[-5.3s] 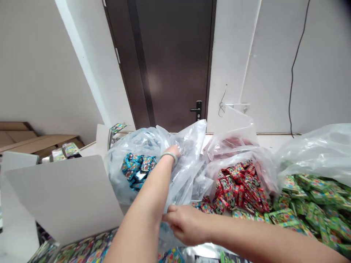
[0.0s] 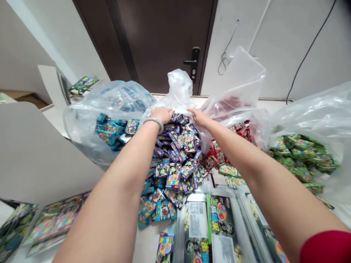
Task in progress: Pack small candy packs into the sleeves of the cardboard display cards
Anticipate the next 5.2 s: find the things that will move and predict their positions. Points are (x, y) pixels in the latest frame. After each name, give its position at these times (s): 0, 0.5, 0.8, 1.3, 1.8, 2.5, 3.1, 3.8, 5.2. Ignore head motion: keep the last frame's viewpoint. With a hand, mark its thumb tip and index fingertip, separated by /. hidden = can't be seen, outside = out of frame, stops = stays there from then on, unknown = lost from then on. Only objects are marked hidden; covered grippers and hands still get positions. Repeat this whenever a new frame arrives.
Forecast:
black and green sleeved display card: hidden hidden hidden hidden hidden hidden outside (243, 240) outside
black and green sleeved display card: (224, 230) (224, 230) (224, 230) (224, 230) (224, 230) (230, 227) (222, 227) (212, 249) (188, 244)
left hand: (174, 111)/(171, 112) (170, 113)/(168, 103) (216, 262)/(224, 240) outside/(221, 231) outside/(241, 257) outside/(238, 258) outside/(240, 258) outside outside/(182, 242)
right hand: (193, 117)/(187, 109) (200, 129)/(196, 118) (239, 207)/(234, 203) (227, 226)/(221, 200) outside/(259, 251) outside/(261, 243) (255, 258)/(243, 247) (253, 251)/(253, 235) outside

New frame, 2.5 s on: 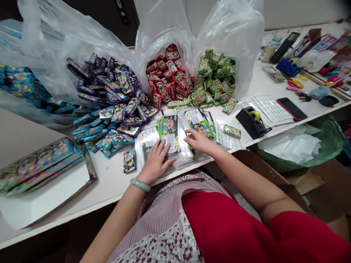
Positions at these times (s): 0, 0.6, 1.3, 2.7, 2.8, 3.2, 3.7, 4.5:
black and green sleeved display card: hidden (178, 139) (171, 135) (162, 161) (162, 160) (155, 156) (155, 151) (156, 149)
black and green sleeved display card: (169, 135) (159, 134) (150, 144) (137, 151) (139, 151) (141, 146) hidden hidden
left hand: (172, 160)/(170, 144) (172, 162)/(165, 140) (175, 164)/(174, 147) (132, 154)/(129, 149) (131, 155)/(129, 150) (147, 159)/(147, 151) (145, 156)/(139, 155) (149, 155)/(142, 153)
right hand: (184, 139)/(184, 132) (171, 135)/(166, 134) (175, 135)/(182, 132) (175, 155)/(171, 146) (175, 160)/(173, 154) (163, 170)/(158, 163) (184, 135)/(172, 114) (185, 139)/(175, 139)

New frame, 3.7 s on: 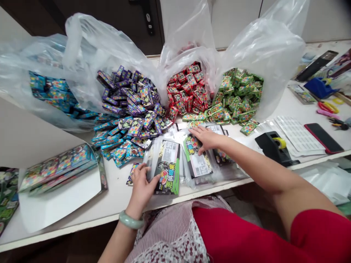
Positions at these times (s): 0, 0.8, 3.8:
left hand: (158, 174)/(152, 171) (161, 173)/(154, 169) (180, 172)/(165, 154)
right hand: (198, 155)/(189, 130) (200, 160)/(190, 159) unknown

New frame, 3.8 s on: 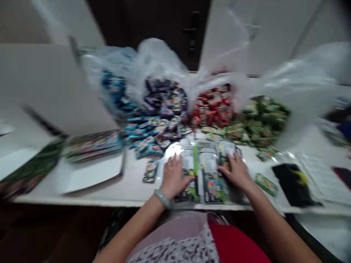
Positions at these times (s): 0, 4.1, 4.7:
black and green sleeved display card: (186, 175) (186, 203) (197, 200)
left hand: (195, 177)/(184, 156) (177, 184)/(176, 168) (188, 166)/(187, 165)

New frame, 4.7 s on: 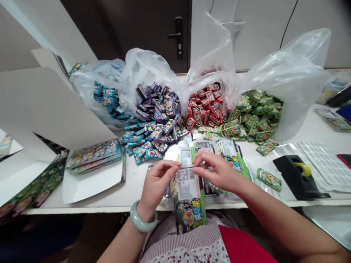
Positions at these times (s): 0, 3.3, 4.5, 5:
black and green sleeved display card: (188, 200) hidden (192, 193) (170, 163)
right hand: (194, 169)/(195, 169) (261, 156)/(263, 156) (186, 165)/(188, 165) (234, 129)/(239, 122)

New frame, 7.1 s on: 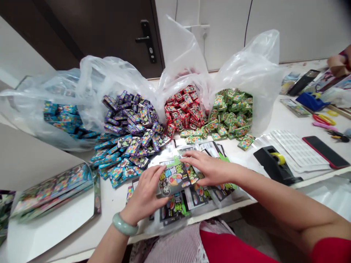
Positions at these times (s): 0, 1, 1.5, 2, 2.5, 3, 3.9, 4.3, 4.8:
black and green sleeved display card: (169, 180) (151, 176) (154, 177) (162, 178) (169, 177) (170, 178) (150, 183) (138, 186) (145, 183)
red candy pack: hidden (201, 118) (212, 140) (209, 152) (193, 168) (188, 168) hidden hidden hidden
purple candy pack: hidden hidden hidden hidden hidden hidden (157, 141) (158, 138) (190, 147)
left hand: (166, 193)/(165, 167) (154, 187)/(145, 163) (156, 190)/(149, 165) (163, 192)/(158, 166) (168, 190)/(165, 164) (167, 196)/(165, 168) (153, 196)/(143, 171) (142, 198)/(129, 175) (150, 194)/(141, 170)
right hand: (199, 182)/(181, 160) (205, 122)/(204, 115) (213, 147)/(209, 141) (215, 165)/(204, 144) (197, 180)/(183, 160) (191, 187)/(176, 160) (155, 138)/(159, 134) (161, 133)/(163, 130) (194, 151)/(194, 146)

